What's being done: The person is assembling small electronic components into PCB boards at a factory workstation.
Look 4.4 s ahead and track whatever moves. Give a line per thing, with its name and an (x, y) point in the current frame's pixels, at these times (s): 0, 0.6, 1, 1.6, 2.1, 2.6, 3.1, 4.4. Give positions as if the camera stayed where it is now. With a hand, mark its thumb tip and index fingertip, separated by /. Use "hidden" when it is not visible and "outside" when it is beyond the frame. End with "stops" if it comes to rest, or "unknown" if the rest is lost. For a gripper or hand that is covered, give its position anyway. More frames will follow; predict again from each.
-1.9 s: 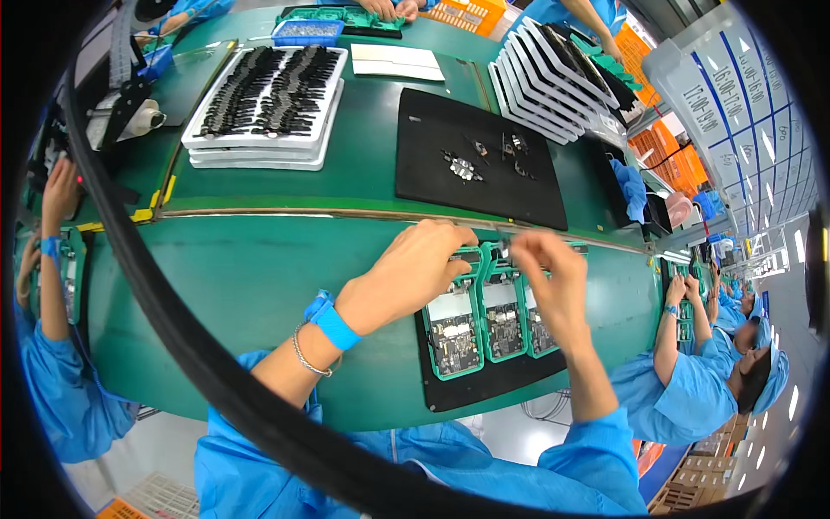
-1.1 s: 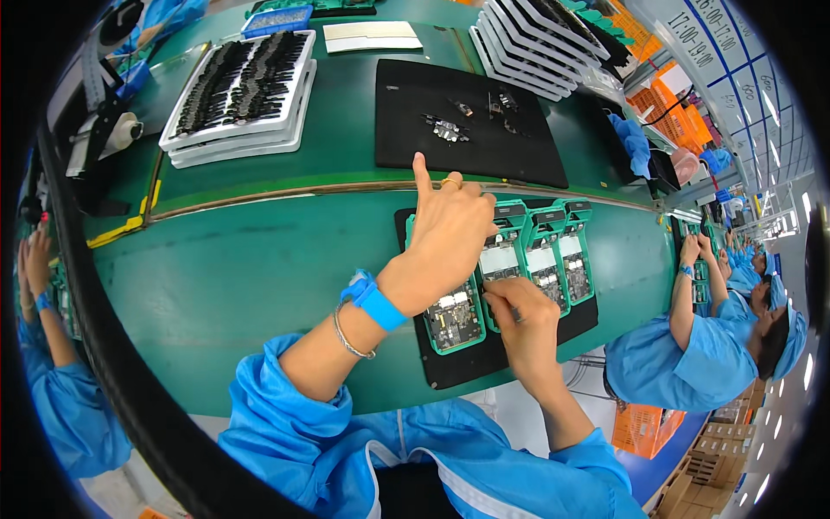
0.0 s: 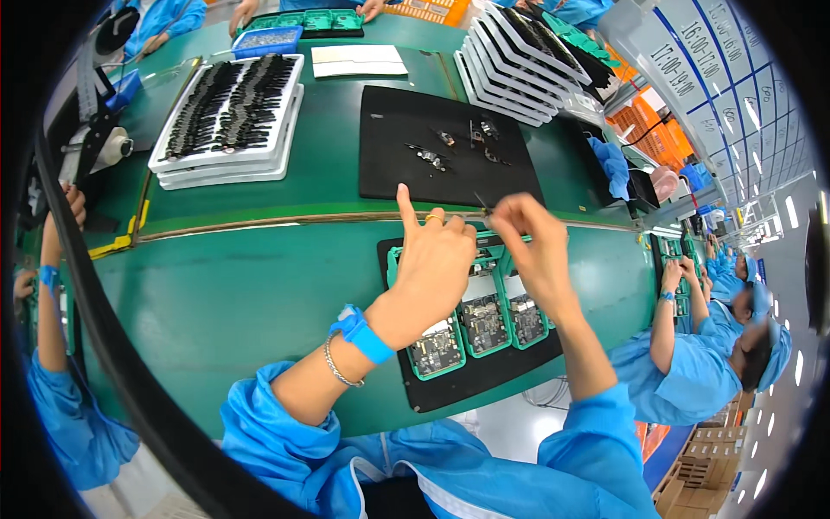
black tray with four green PCB housings: (477, 311) (477, 311) (477, 311) (477, 311) (477, 311) (477, 311) (477, 311) (579, 311)
small black flex-cable component: (486, 208) (514, 302) (512, 309) hidden hidden hidden hidden hidden
small black flex-cable component: hidden hidden hidden (442, 161) (502, 207) (544, 287) (541, 292) hidden
left hand: (465, 250)/(459, 244) (460, 258)/(456, 248) (462, 258)/(458, 247) (461, 262)/(456, 252) (463, 264)/(459, 241) (507, 249)/(507, 237) (500, 247)/(504, 232) (338, 269)/(336, 247)
right hand: (495, 222)/(501, 216) (520, 315)/(523, 307) (516, 319)/(517, 309) (450, 159)/(452, 152) (514, 218)/(520, 214) (549, 296)/(552, 288) (542, 302)/(543, 295) (629, 342)/(626, 338)

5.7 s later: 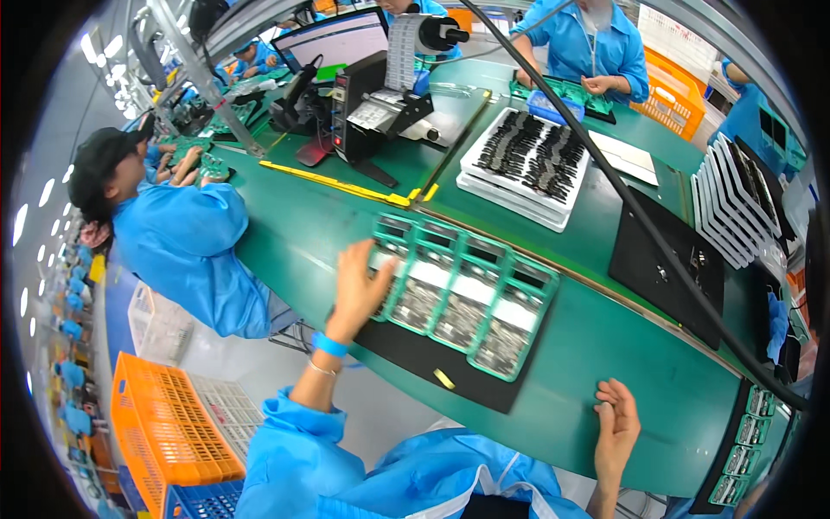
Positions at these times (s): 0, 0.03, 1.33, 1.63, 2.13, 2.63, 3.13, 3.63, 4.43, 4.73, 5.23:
black tray with four green PCB housings: (447, 311) (462, 317) (652, 400) (642, 395) stops
small black flex-cable component: hidden hidden (702, 283) (700, 283) (697, 300) (619, 375) (605, 380) (592, 385) hidden hidden hidden
small black flex-cable component: (663, 274) (663, 274) (663, 274) (663, 274) (663, 274) (663, 274) (663, 274) (663, 274) (663, 337) (635, 387) (631, 392)
left hand: (389, 259)/(370, 239) (401, 269)/(381, 245) (632, 350)/(643, 326) (633, 351)/(643, 333) (637, 350)/(643, 331) (637, 345)/(639, 328) (635, 345)/(638, 330) (632, 345)/(638, 330) (629, 352)/(638, 335) (649, 347)/(660, 325) (650, 350)/(652, 338)
right hand: (613, 404)/(619, 383) (606, 402)/(612, 380) (707, 368)/(718, 354) (700, 289)/(702, 285) (701, 304)/(698, 299) (615, 400)/(619, 389) (595, 402)/(600, 396) (601, 390)/(605, 386) (668, 344)/(673, 343) (635, 403)/(639, 397) (628, 404)/(633, 398)

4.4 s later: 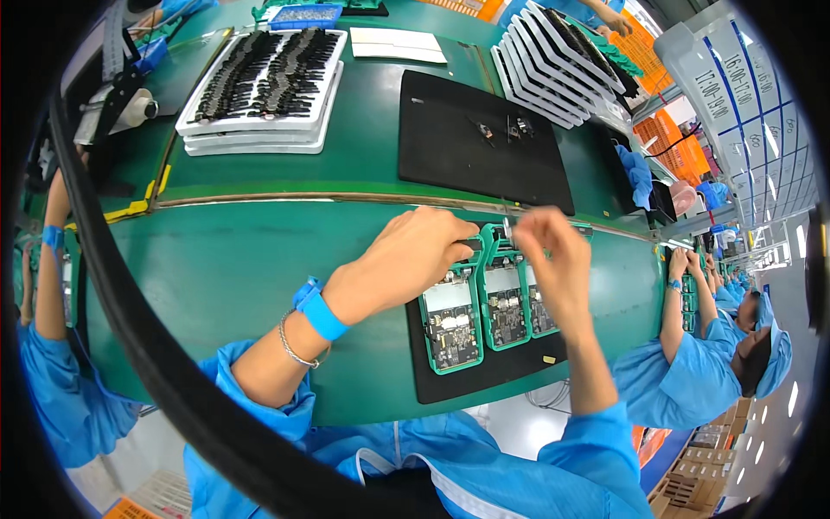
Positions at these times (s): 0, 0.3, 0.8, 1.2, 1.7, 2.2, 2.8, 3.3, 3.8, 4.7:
small black flex-cable component: (507, 228) (494, 297) (492, 303) (490, 310) hidden hidden hidden hidden hidden hidden
small black flex-cable component: (485, 130) (485, 130) (485, 130) (485, 130) (491, 128) (545, 265) (532, 298) hidden hidden hidden
small black flex-cable component: hidden hidden hidden hidden hidden hidden hidden hidden (507, 136) (565, 283)
left hand: (468, 259)/(471, 234) (491, 243)/(497, 213) (495, 245)/(492, 230) (498, 243)/(489, 235) (496, 244)/(491, 234) (492, 242)/(488, 234) (488, 242)/(481, 233) (486, 245)/(478, 240) (486, 248)/(480, 239) (534, 237)/(535, 224)
right hand: (517, 233)/(523, 229) (502, 311)/(505, 304) (495, 313)/(498, 307) (493, 315)/(499, 311) (490, 130)/(493, 122) (550, 276)/(554, 266) (535, 307)/(538, 296) (549, 218)/(551, 218) (506, 144)/(514, 144) (572, 295)/(575, 287)

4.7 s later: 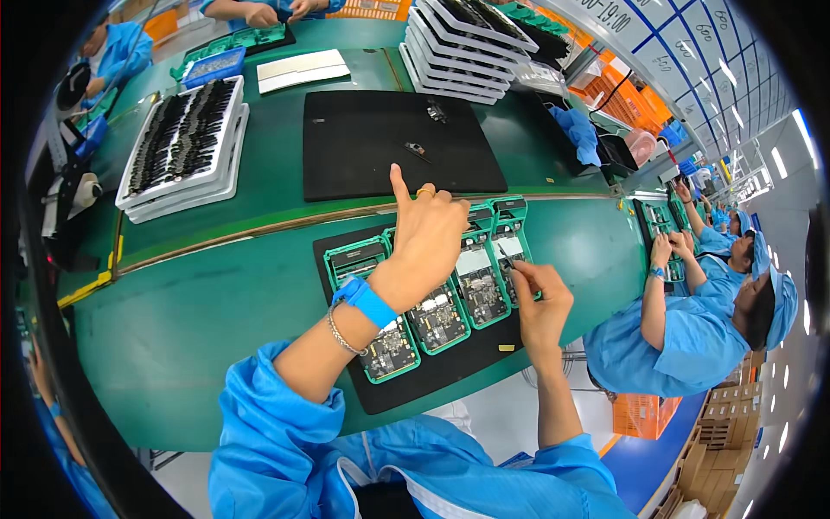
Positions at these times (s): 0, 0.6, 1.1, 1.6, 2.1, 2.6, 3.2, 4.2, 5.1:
black tray with four green PCB housings: (437, 305) (437, 305) (436, 306) (451, 310) (595, 283) (615, 265) (618, 264) hidden hidden
left hand: (458, 224)/(458, 210) (450, 227)/(452, 200) (303, 262)/(296, 253) (288, 261)/(281, 255) (298, 277)/(294, 270) (317, 282)/(312, 274) (339, 277)/(330, 276) (330, 275)/(318, 294) (346, 274)/(315, 316)
right hand: (518, 274)/(519, 265) (505, 275)/(505, 268) (542, 246)/(539, 246) (553, 282)/(545, 279) (628, 329)/(621, 326) (632, 311)/(638, 310) (511, 222)/(513, 209) (502, 204)/(499, 196) (504, 201)/(500, 197)

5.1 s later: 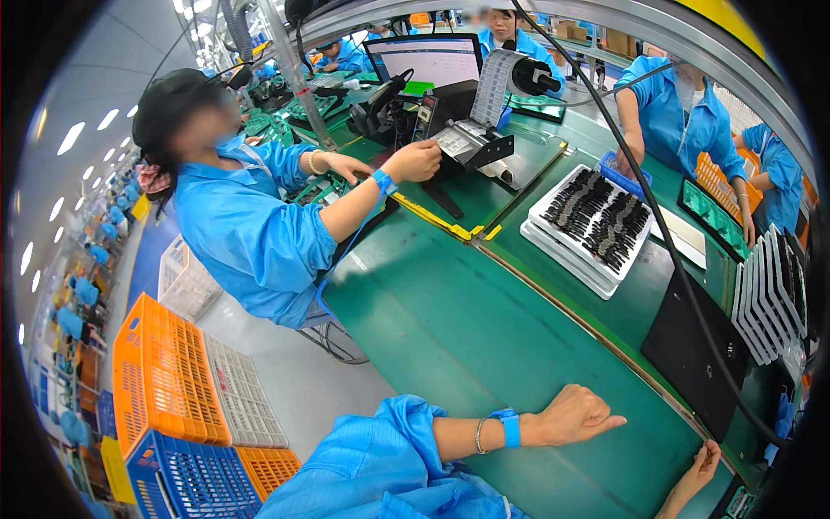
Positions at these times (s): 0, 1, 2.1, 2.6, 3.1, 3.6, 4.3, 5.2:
black tray with four green PCB housings: (340, 208) (340, 208) (340, 208) (340, 208) (457, 336) (602, 457) (636, 493) (636, 493)
left hand: (618, 415)/(577, 419) (607, 407)/(604, 407) (615, 399)/(620, 385) (572, 381)/(576, 355) (417, 250)/(408, 239) (551, 419)/(555, 360) (642, 459)/(676, 421) (652, 439)/(660, 425)
right hand: (707, 447)/(708, 442) (705, 449)/(707, 442) (707, 448)/(711, 440) (706, 447)/(712, 438) (661, 456)/(669, 445) (651, 495)/(670, 480) (733, 377)/(736, 373) (718, 398)/(726, 395)

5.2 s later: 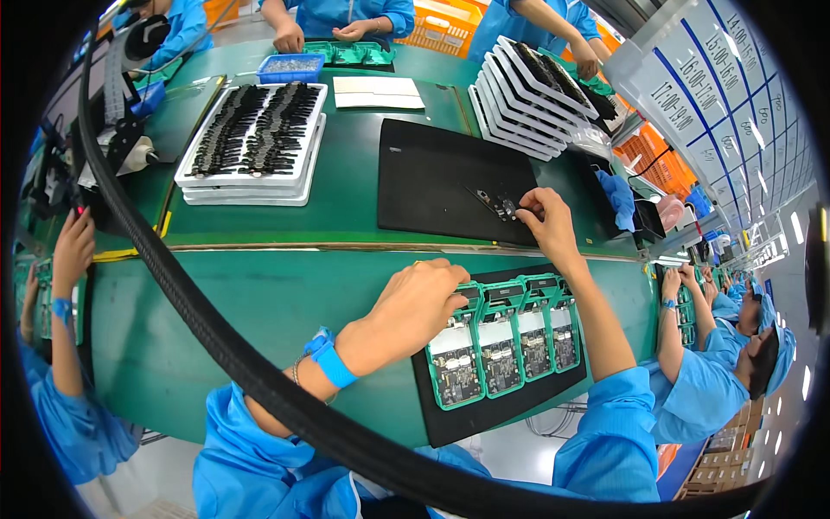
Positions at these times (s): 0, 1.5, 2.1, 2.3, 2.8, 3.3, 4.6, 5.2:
small black flex-cable component: (514, 211) (440, 363) (440, 366) (438, 364) (437, 368) hidden hidden hidden
small black flex-cable component: hidden (476, 201) (476, 201) (476, 201) (476, 201) (481, 196) (482, 358) hidden
left hand: (464, 302)/(461, 282) (460, 294)/(454, 279) (459, 295)/(453, 280) (459, 295)/(455, 279) (462, 297)/(457, 281) (461, 302)/(458, 285) (486, 301)/(485, 287) (484, 303)/(480, 291)
right hand: (517, 213)/(525, 205) (445, 374)/(446, 366) (447, 377)/(448, 368) (445, 375)/(446, 366) (444, 370)/(450, 366) (490, 199)/(492, 194) (488, 365)/(488, 354) (526, 262)/(526, 257)

